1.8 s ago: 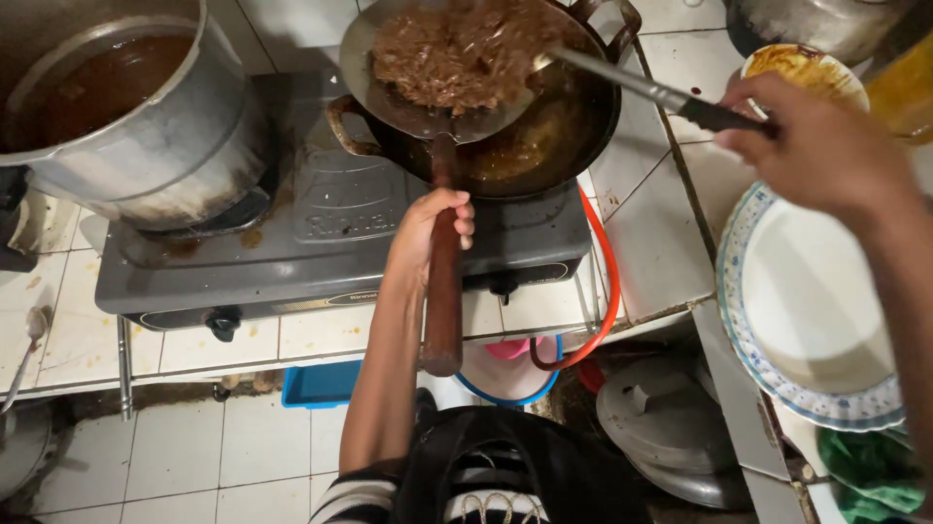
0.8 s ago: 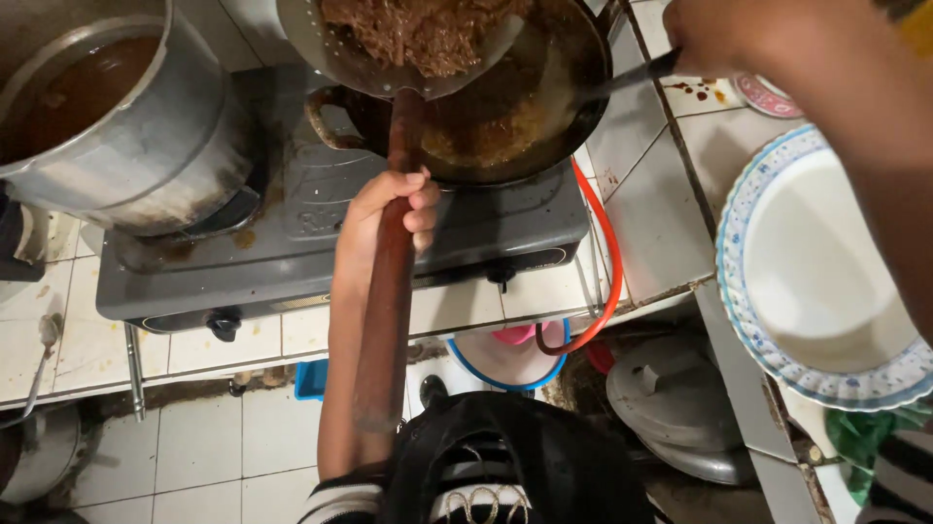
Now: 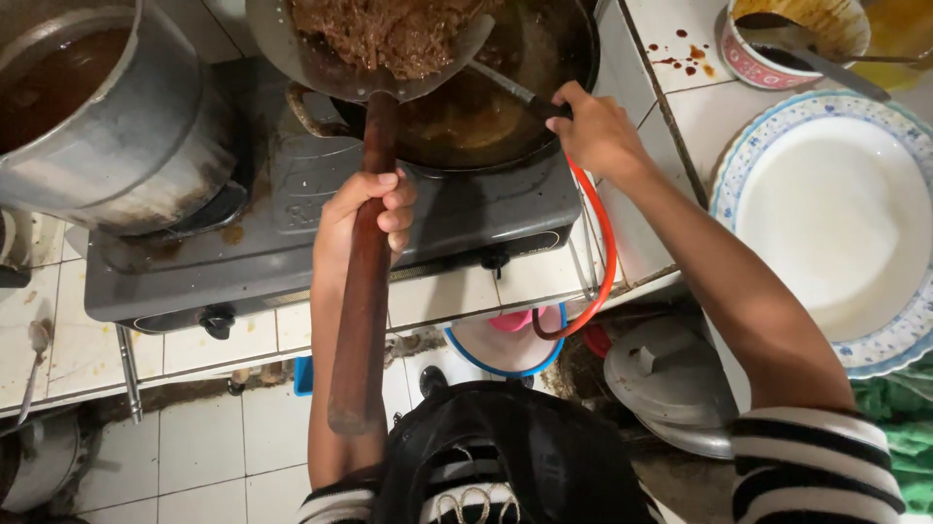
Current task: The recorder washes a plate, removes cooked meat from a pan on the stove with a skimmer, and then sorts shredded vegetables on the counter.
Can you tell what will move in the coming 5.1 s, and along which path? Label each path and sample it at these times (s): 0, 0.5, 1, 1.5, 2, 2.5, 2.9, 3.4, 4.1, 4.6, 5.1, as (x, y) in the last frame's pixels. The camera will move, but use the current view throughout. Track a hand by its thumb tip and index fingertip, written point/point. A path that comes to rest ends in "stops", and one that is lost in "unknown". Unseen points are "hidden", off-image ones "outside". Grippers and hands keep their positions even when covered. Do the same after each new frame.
metal skimmer with wooden handle: (382, 105) (384, 128) (405, 130) (405, 130) (397, 107) (397, 90) (402, 97) (405, 118) (398, 129) (388, 107) (392, 96)
long metal spatula with dark handle: (534, 102) (637, 67) (624, 54) (592, 52) (570, 51) (549, 112) (532, 116) (637, 76) (603, 86) (575, 95) (527, 140)
pile of cooked shredded meat: (382, 32) (382, 48) (405, 51) (414, 51) (406, 34) (396, 37) (399, 39) (407, 50) (402, 61) (386, 49) (392, 46)
left hand: (387, 175)/(395, 176) (398, 185)/(395, 200) (421, 179)/(416, 185) (412, 169)/(407, 182) (394, 155)/(397, 167) (394, 146)/(402, 151) (392, 152)/(405, 158) (405, 166)/(405, 182) (405, 159)/(400, 176) (389, 153)/(389, 166) (392, 153)/(404, 159)
right hand: (553, 124)/(563, 103) (672, 99)/(683, 70) (673, 89)/(685, 53) (757, 36)/(752, 25) (613, 54)/(611, 51) (588, 131)/(586, 109) (542, 134)/(558, 116) (659, 102)/(678, 76) unknown

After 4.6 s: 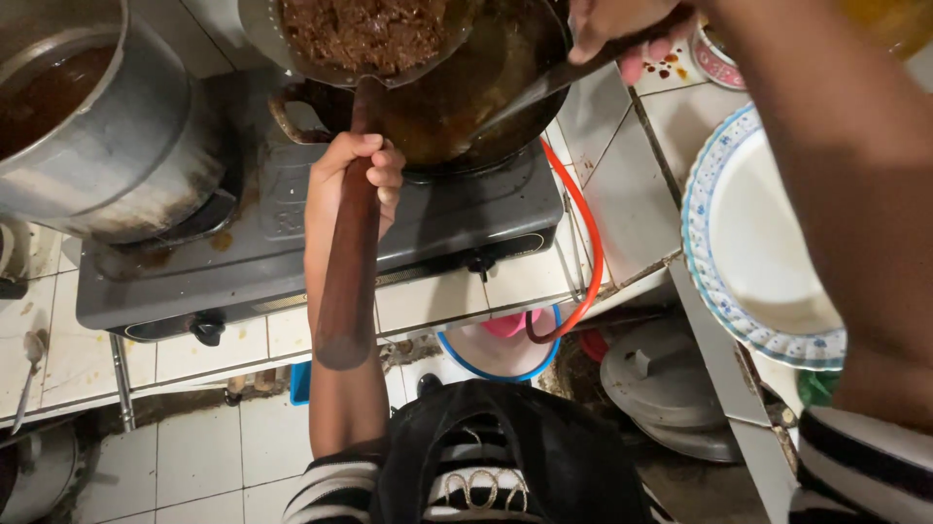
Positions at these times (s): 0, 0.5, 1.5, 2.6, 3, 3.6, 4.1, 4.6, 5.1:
metal skimmer with wooden handle: (367, 90) (370, 79) (383, 118) (380, 115) (371, 116) (388, 136) (403, 129) (396, 120) (403, 134)
long metal spatula with dark handle: (554, 79) (511, 127) (591, 40) (597, 80) (520, 107) (569, 63) outside (576, 96) (537, 113)
pile of cooked shredded meat: (364, 32) (369, 28) (388, 47) (381, 46) (370, 39) (389, 55) (404, 54) (399, 38) (406, 45)
left hand: (370, 136)/(370, 148) (372, 135)/(384, 141) (379, 163)/(382, 173) (379, 169)/(385, 176) (368, 174)/(375, 189) (376, 187)/(386, 192) (410, 172)/(410, 193) (393, 175)/(404, 179) (412, 203)/(422, 205)
right hand: (587, 54)/(595, 51) (535, 138)/(543, 128) (606, 69)/(637, 45) (645, 58)/(645, 61) (547, 126)/(548, 120) (573, 82)/(600, 61) (640, 34)/outside (618, 117)/(619, 99) (413, 141)/(380, 182)

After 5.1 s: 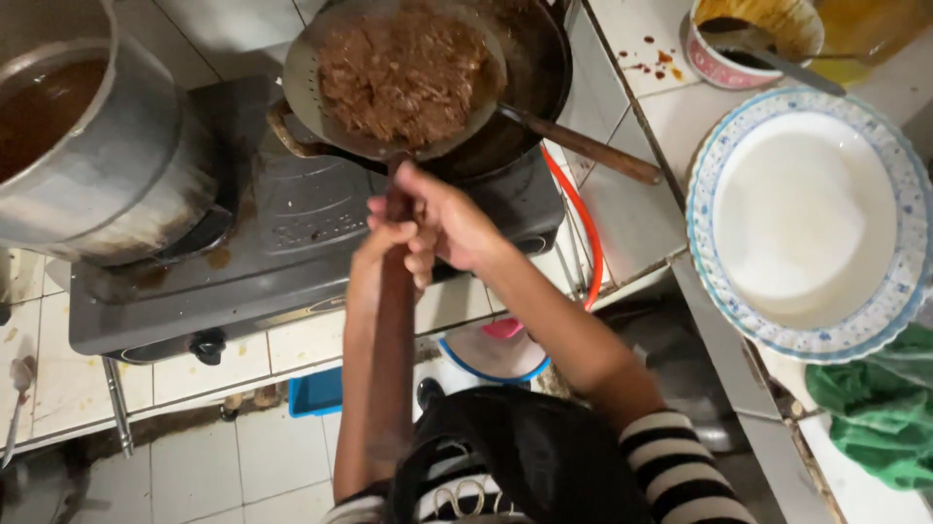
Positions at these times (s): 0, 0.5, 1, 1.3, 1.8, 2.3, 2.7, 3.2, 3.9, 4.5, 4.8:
metal skimmer with wooden handle: (401, 163) (444, 175) (445, 179) (451, 181) (460, 186) (459, 189) (460, 193) (466, 197) (471, 198) (471, 210) (471, 210)
pile of cooked shredded meat: (402, 79) (432, 88) (423, 96) (423, 99) (423, 102) (416, 107) (414, 112) (419, 116) (415, 117) (415, 127) (415, 127)
left hand: (414, 231)/(423, 232) (451, 243)/(454, 244) (459, 243)/(464, 243) (467, 242)/(476, 244) (485, 249)/(499, 249) (497, 259)/(506, 254) (490, 253)/(505, 254) (496, 249)/(515, 259) (510, 248)/(534, 255) (474, 258)/(518, 266) (467, 297)/(528, 296)
right hand: (412, 170)/(379, 210) (434, 201)/(432, 218) (438, 203)/(435, 220) (447, 208)/(439, 218) (462, 221)/(447, 218) (462, 222)/(450, 222) (477, 205)/(454, 227) (495, 195)/(461, 236) (515, 189)/(471, 238) (543, 217)/(500, 247) (564, 262)/(524, 286)

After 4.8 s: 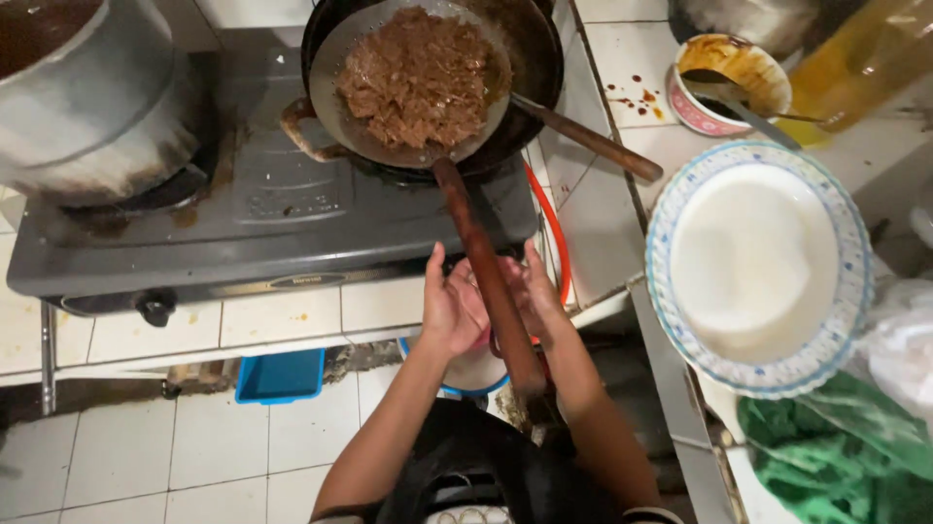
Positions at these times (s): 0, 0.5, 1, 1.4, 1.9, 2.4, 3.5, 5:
left hand: (437, 250)/(495, 260) (338, 434)/(373, 436) outside outside outside outside outside outside
right hand: (531, 242)/(489, 259) (505, 378)/(463, 386) (505, 467)/(462, 472) outside outside outside outside outside

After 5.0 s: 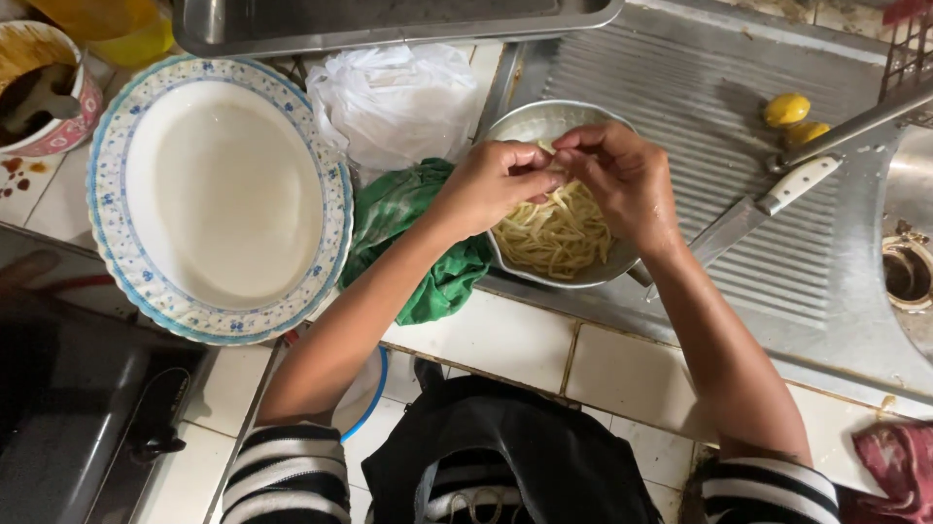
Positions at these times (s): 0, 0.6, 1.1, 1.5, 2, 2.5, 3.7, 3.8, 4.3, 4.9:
pale yellow vegetable strip: (550, 150) (556, 154) (575, 160) (568, 146) (563, 140) (560, 143) (249, 223) stops
left hand: (558, 181)/(561, 177) (559, 171)/(556, 139) (570, 162)/(564, 140) (555, 152)/(549, 158) (539, 154)/(552, 145) (523, 152)/(529, 148) (538, 170)/(536, 163) (521, 156)/(519, 154) (544, 174)/(565, 174) (550, 177)/(553, 155)
right hand: (568, 156)/(566, 149) (573, 146)/(576, 140) (591, 150)/(577, 155) (571, 162)/(570, 150) (580, 152)/(584, 140) (598, 144)/(599, 138) (577, 178)/(577, 164) (583, 174)/(581, 161) (572, 180)/(564, 161) (574, 155)/(566, 145)

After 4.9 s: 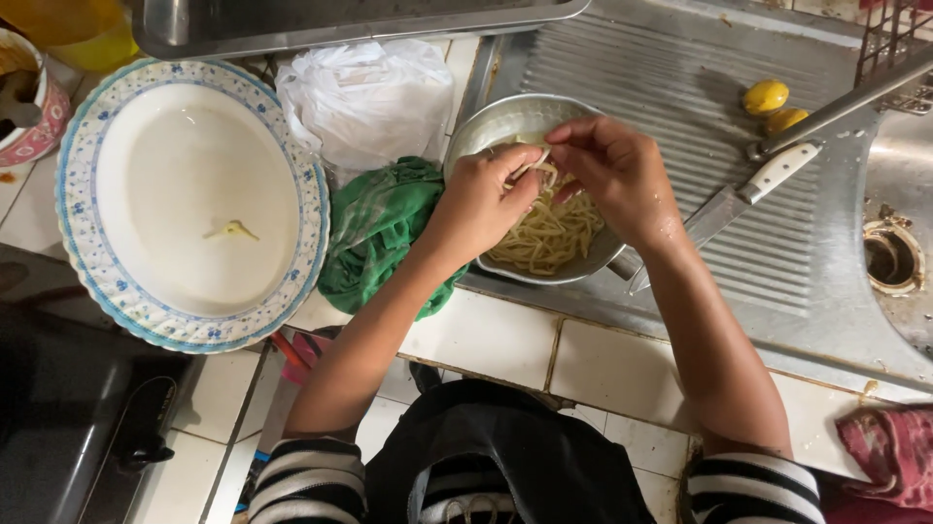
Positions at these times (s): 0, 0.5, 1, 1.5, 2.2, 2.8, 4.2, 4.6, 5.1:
pale yellow vegetable strip: (536, 160) (526, 148) (544, 143) (542, 139) (527, 141) (271, 215) (262, 222) stops
left hand: (538, 174)/(541, 151) (536, 146)/(532, 128) (516, 137)/(528, 139) (523, 151)/(536, 138) (500, 157)/(498, 137) (312, 186)/(281, 153) (509, 136)/(518, 149) (532, 174)/(523, 162) (518, 144)/(512, 135)
right hand: (562, 150)/(553, 140) (561, 147)/(544, 150) (553, 152)/(551, 130) (547, 160)/(554, 130) (574, 141)/(578, 132) (539, 191)/(536, 184) (560, 145)/(555, 139) (544, 149)/(558, 123) (527, 156)/(527, 137)

